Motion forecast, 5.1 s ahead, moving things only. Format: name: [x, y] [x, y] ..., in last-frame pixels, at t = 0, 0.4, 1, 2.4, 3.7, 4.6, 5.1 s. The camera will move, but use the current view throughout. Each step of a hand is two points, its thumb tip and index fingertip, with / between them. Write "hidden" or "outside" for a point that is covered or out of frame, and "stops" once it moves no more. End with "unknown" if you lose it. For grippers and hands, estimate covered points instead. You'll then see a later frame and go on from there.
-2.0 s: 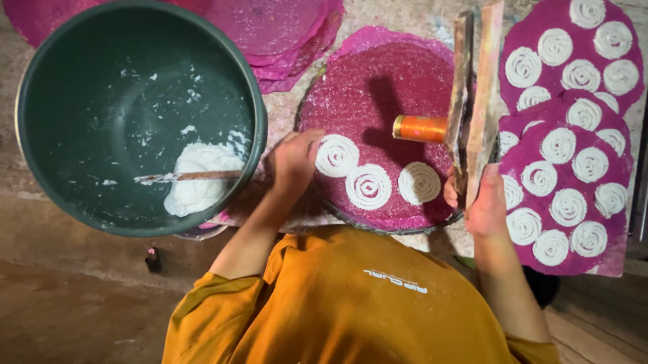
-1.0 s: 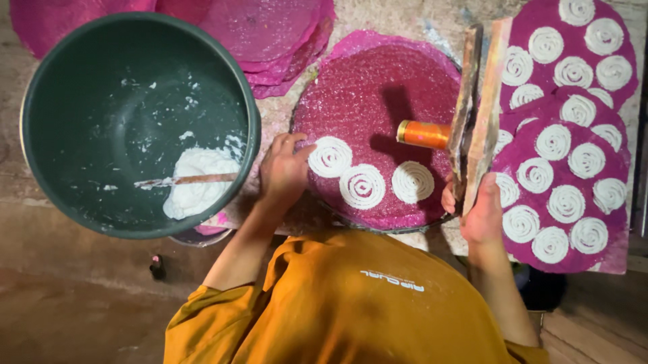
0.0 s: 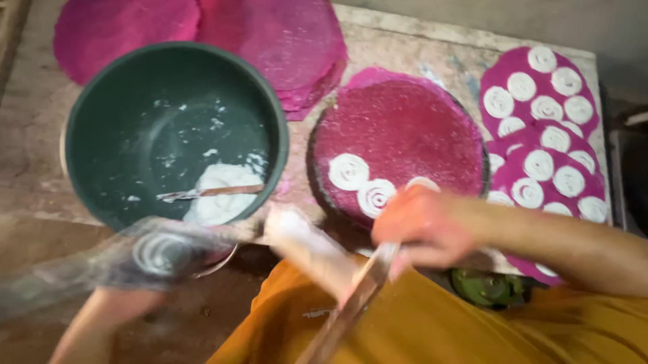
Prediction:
wooden press handle with copper tube: [157, 255] [138, 227] [105, 230] [116, 209] [122, 212] [64, 178] [183, 185]
wooden press plunger: [349, 288] [169, 147] [80, 159] [116, 142] [144, 151] [10, 118] [207, 115]
wooden dough spatula: [215, 192] [230, 172] [256, 139] [196, 151] [210, 163] [174, 172] [193, 180]
left hand: [229, 251]/[232, 231] [145, 236]/[142, 215] [126, 202]/[88, 190] [133, 196]/[101, 169] [98, 186]/[113, 166] [86, 169]/[12, 151] [200, 218]/[227, 188]
right hand: [383, 280]/[393, 251] [185, 124]/[138, 115] [222, 156]/[218, 146] [156, 159]/[156, 157] [118, 219]/[113, 213] [150, 201]/[122, 182] [212, 129]/[195, 73]

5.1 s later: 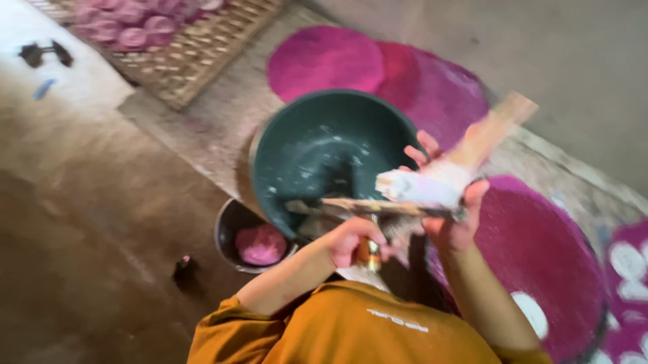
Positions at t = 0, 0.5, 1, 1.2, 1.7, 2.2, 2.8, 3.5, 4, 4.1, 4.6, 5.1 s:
wooden press handle with copper tube: [375, 210] [489, 290] [538, 280] [598, 278] [545, 262] [540, 269] [524, 247] [532, 255] [528, 246] [537, 257] [566, 232] [550, 217]
wooden press plunger: [456, 177] [571, 347] [600, 304] outside [595, 283] [584, 270] [562, 254] [571, 260] [567, 253] [577, 261] [612, 242] [594, 231]
wooden dough spatula: [332, 203] [338, 215] stops
round tray lined with pink mesh: [521, 268] [521, 268] [521, 268] [497, 255] [526, 266] [568, 254] stops
left hand: [378, 243]/[404, 230] [518, 323]/[524, 299] [523, 296]/[545, 274] [476, 204]/[467, 180] [458, 255]/[447, 223] [529, 196]/[554, 192] [502, 169]/[517, 178] [507, 172]/[527, 183] [507, 163]/[524, 176] [513, 173]/[531, 184] [558, 150]/[578, 162] [526, 143]/[553, 156]
right hand: [471, 190]/[454, 145] [574, 360]/[586, 344] outside/[561, 310] outside/[574, 309] [617, 326]/[556, 302] [604, 310]/[561, 326] [580, 290]/[555, 311] [591, 298]/[565, 322] [579, 287]/[560, 316] [594, 296]/[572, 320] [622, 283]/[586, 281] [611, 264]/[574, 253]

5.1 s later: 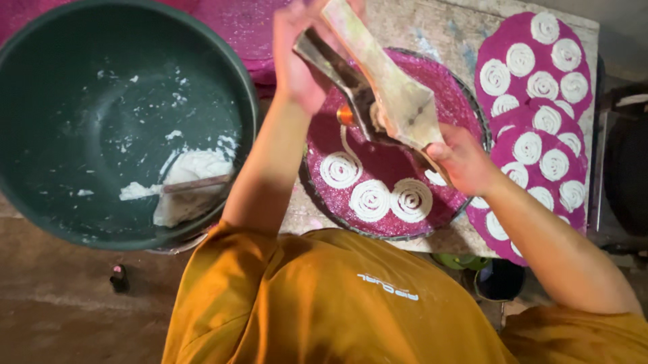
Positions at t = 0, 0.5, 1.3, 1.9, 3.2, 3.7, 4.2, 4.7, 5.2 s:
wooden press handle with copper tube: [362, 111] [372, 83] [430, 143] [427, 147] [392, 153] [405, 148] [407, 147] [407, 149] [394, 153]
wooden press plunger: [410, 109] [414, 84] [472, 154] [467, 161] [424, 150] [440, 145] [443, 145] [442, 148] [426, 148]
left hand: [296, 15]/[337, 21] [331, 115]/[334, 107] [310, 192]/[314, 187] [320, 198]/[322, 196] [344, 78]/[359, 96] [350, 64]/[375, 84] [351, 62]/[378, 81] [355, 63]/[378, 84] [342, 61]/[361, 80]
right hand: [429, 147]/[409, 134] [434, 128]/[407, 126] [472, 200]/[424, 176] [465, 205]/[420, 183] [445, 168]/[444, 190] [470, 167]/[464, 192] [469, 165]/[464, 193] [468, 166]/[462, 197] [451, 166]/[445, 193]

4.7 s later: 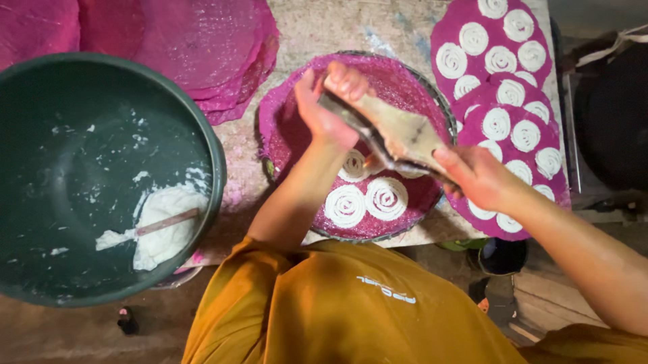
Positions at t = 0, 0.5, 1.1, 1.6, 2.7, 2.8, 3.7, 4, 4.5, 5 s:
wooden press handle with copper tube: [375, 144] [362, 150] [399, 163] [452, 146] [480, 156] [477, 150] [489, 160] [446, 143] [253, 354] outside
wooden press plunger: [408, 136] [393, 139] [433, 159] [483, 150] [513, 159] [512, 153] [520, 165] [476, 145] outside outside
round tray lined with pink mesh: [358, 147] [358, 147] [358, 147] [358, 147] [358, 147] [358, 147] [366, 147] [352, 150] [345, 169] [345, 169]
left hand: [306, 68]/[333, 85] [294, 68]/[316, 84] [373, 171]/[376, 160] [378, 142]/[379, 130] [193, 177]/[180, 176] [196, 183]/[185, 180] [286, 120]/[283, 105] [286, 202]/[269, 182] [313, 334]/[318, 312] outside
right hand: [437, 150]/[439, 181] [421, 153]/[421, 180] [464, 184]/[454, 204] [498, 188]/[461, 194] [514, 202]/[472, 186] [514, 197]/[472, 181] [522, 207]/[478, 186] [453, 196]/[438, 185] [356, 356]/[323, 306] outside

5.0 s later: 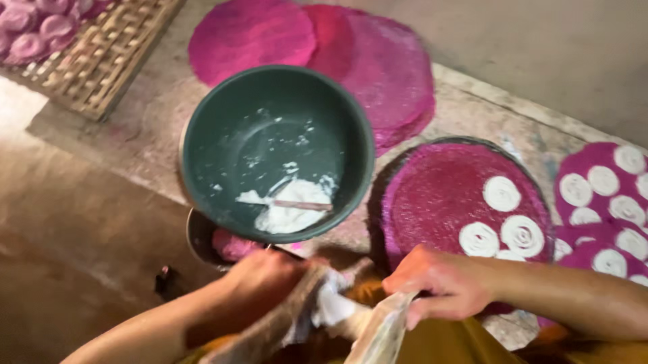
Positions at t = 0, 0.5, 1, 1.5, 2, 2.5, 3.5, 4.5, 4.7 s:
wooden press handle with copper tube: [299, 308] [207, 206] [190, 197] [206, 201] [200, 189] [206, 190] [176, 168] [208, 173] [167, 154]
wooden press plunger: [377, 329] [247, 152] [190, 138] [206, 142] [196, 133] [237, 132] [187, 117] [238, 119] [176, 98]
wooden dough spatula: [287, 203] [281, 200] [277, 196] [278, 198] [280, 200] [315, 171] [282, 165] [301, 169] [274, 157]
left hand: [308, 282]/[310, 279] [221, 221]/[236, 211] [215, 176]/[191, 158] [186, 181]/[198, 162] [191, 174]/[193, 154] [228, 193]/[206, 148] [196, 163]/[182, 134] [238, 176]/[217, 143] [186, 141]/[177, 119]
right hand: [410, 327]/[412, 309] [267, 151]/[252, 135] [282, 208]/[287, 195] [313, 175]/[314, 174] [286, 207]/[282, 208] [295, 171]/[294, 171] [278, 184]/[265, 173] [236, 184]/[232, 175] [265, 169]/[257, 158]

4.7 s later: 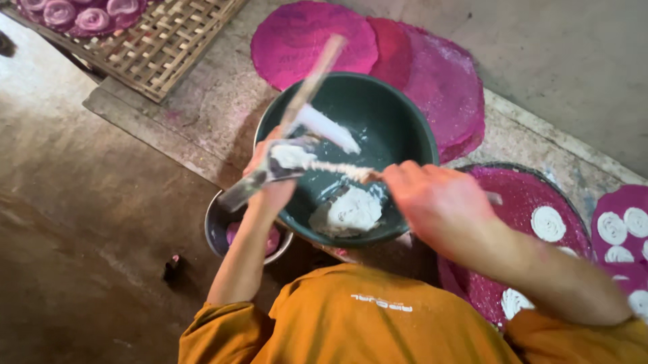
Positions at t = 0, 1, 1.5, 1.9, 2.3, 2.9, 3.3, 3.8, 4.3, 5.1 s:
wooden press handle with copper tube: [281, 162] [281, 140] [506, 263] [618, 302] [628, 271] [577, 272] [586, 272] [596, 269] [602, 265] [628, 276]
wooden press plunger: [302, 109] [296, 85] outside outside outside [616, 280] [630, 280] [642, 278] [645, 272] outside
wooden dough spatula: [356, 173] [347, 203] [338, 218] stops
left hand: [304, 152]/[295, 128] [308, 155]/[302, 131] [526, 291]/[526, 268] outside/[634, 296] outside [543, 207]/[559, 209] [559, 199]/[576, 205] [573, 193]/[591, 200] [578, 184]/[594, 196] [602, 190]/[619, 204]
right hand: [399, 193]/[392, 180] [373, 222]/[356, 200] outside outside outside/[642, 317] [645, 308]/[608, 326] outside/[616, 330] outside/[625, 330] outside/[631, 326] outside

